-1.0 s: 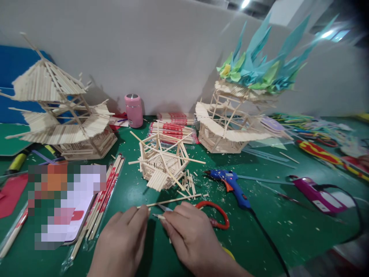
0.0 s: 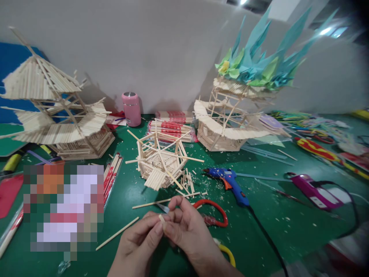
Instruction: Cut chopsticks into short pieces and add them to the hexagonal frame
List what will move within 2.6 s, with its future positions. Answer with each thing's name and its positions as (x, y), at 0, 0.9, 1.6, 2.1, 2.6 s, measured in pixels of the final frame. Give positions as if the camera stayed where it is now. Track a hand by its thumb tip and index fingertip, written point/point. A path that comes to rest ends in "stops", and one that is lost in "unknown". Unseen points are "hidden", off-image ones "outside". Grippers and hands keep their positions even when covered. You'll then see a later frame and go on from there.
short chopstick piece: (162, 219) (152, 211) (163, 216) (171, 232) (174, 225)
left hand: (164, 222)/(168, 217) (156, 210)/(158, 216) (167, 209)/(166, 209) (169, 234)/(180, 231) (171, 226)/(182, 233)
right hand: (164, 224)/(170, 212) (207, 222)/(199, 215) (173, 230)/(171, 227) (170, 232)/(172, 238) (181, 220)/(181, 228)

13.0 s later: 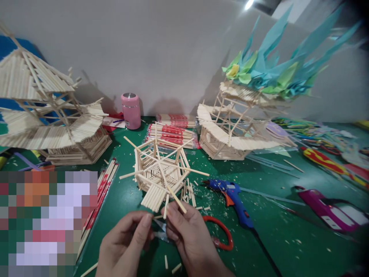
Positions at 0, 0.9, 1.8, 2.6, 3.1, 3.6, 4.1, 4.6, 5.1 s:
left hand: (154, 213)/(154, 223) (145, 198)/(148, 212) (145, 200)/(149, 214) (145, 200)/(148, 216) (143, 200)/(147, 213) (154, 209)/(155, 187) (159, 209)/(162, 184) (158, 208)/(162, 184) (135, 225)/(141, 207)
right hand: (166, 205)/(165, 218) (165, 201)/(164, 213) (164, 200)/(161, 213) (162, 201)/(164, 215) (165, 199)/(164, 213) (176, 202)/(175, 216) (188, 191)/(172, 184) (187, 188)/(169, 185) (209, 191)/(193, 184)

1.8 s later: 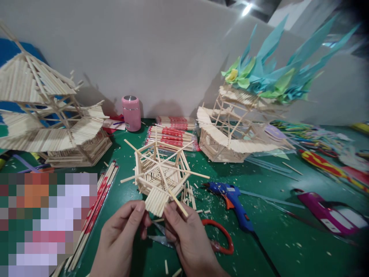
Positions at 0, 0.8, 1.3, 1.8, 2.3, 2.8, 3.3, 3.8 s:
long wooden chopstick: (144, 223) (144, 223) (144, 223) (144, 223) (144, 223) (144, 223) (144, 223) (122, 248)
left hand: (146, 203)/(149, 217) (145, 204)/(148, 220) (143, 204)/(148, 217) (155, 213)/(156, 190) (159, 213)/(163, 187) (159, 212)/(163, 187) (136, 229)/(142, 210) (111, 259)/(117, 255)
right hand: (165, 204)/(162, 216) (163, 204)/(164, 219) (166, 202)/(164, 216) (177, 205)/(175, 220) (188, 195)/(173, 187) (188, 192)/(170, 189) (209, 194)/(194, 187) (235, 229)/(227, 220)

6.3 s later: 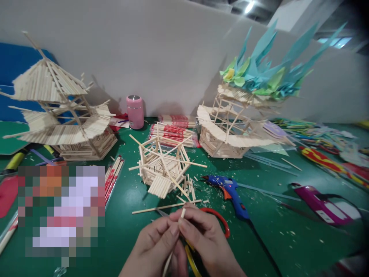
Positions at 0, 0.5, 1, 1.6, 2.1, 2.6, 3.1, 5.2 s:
long wooden chopstick: (174, 242) (166, 221) (166, 215) (166, 215) (164, 214) (162, 213) (162, 214) hidden
right hand: (177, 220)/(169, 225) (168, 197)/(164, 211) (167, 193)/(170, 212) (167, 191)/(171, 210) (170, 189)/(169, 207) (169, 188)/(167, 206) (168, 188)/(169, 207) (190, 175)/(177, 167)

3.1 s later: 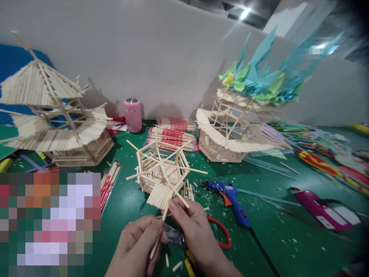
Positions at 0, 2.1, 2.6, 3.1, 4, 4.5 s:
red and yellow handled scissors: (183, 241) (183, 241) (183, 241) (183, 241) (192, 256) (179, 268)
long wooden chopstick: (161, 227) hidden hidden (145, 253) (115, 251) (121, 249)
right hand: (168, 200)/(168, 219) (191, 184)/(177, 175) (234, 202)/(230, 203) (235, 209)/(238, 201) (217, 255)/(201, 241) outside/(169, 258)

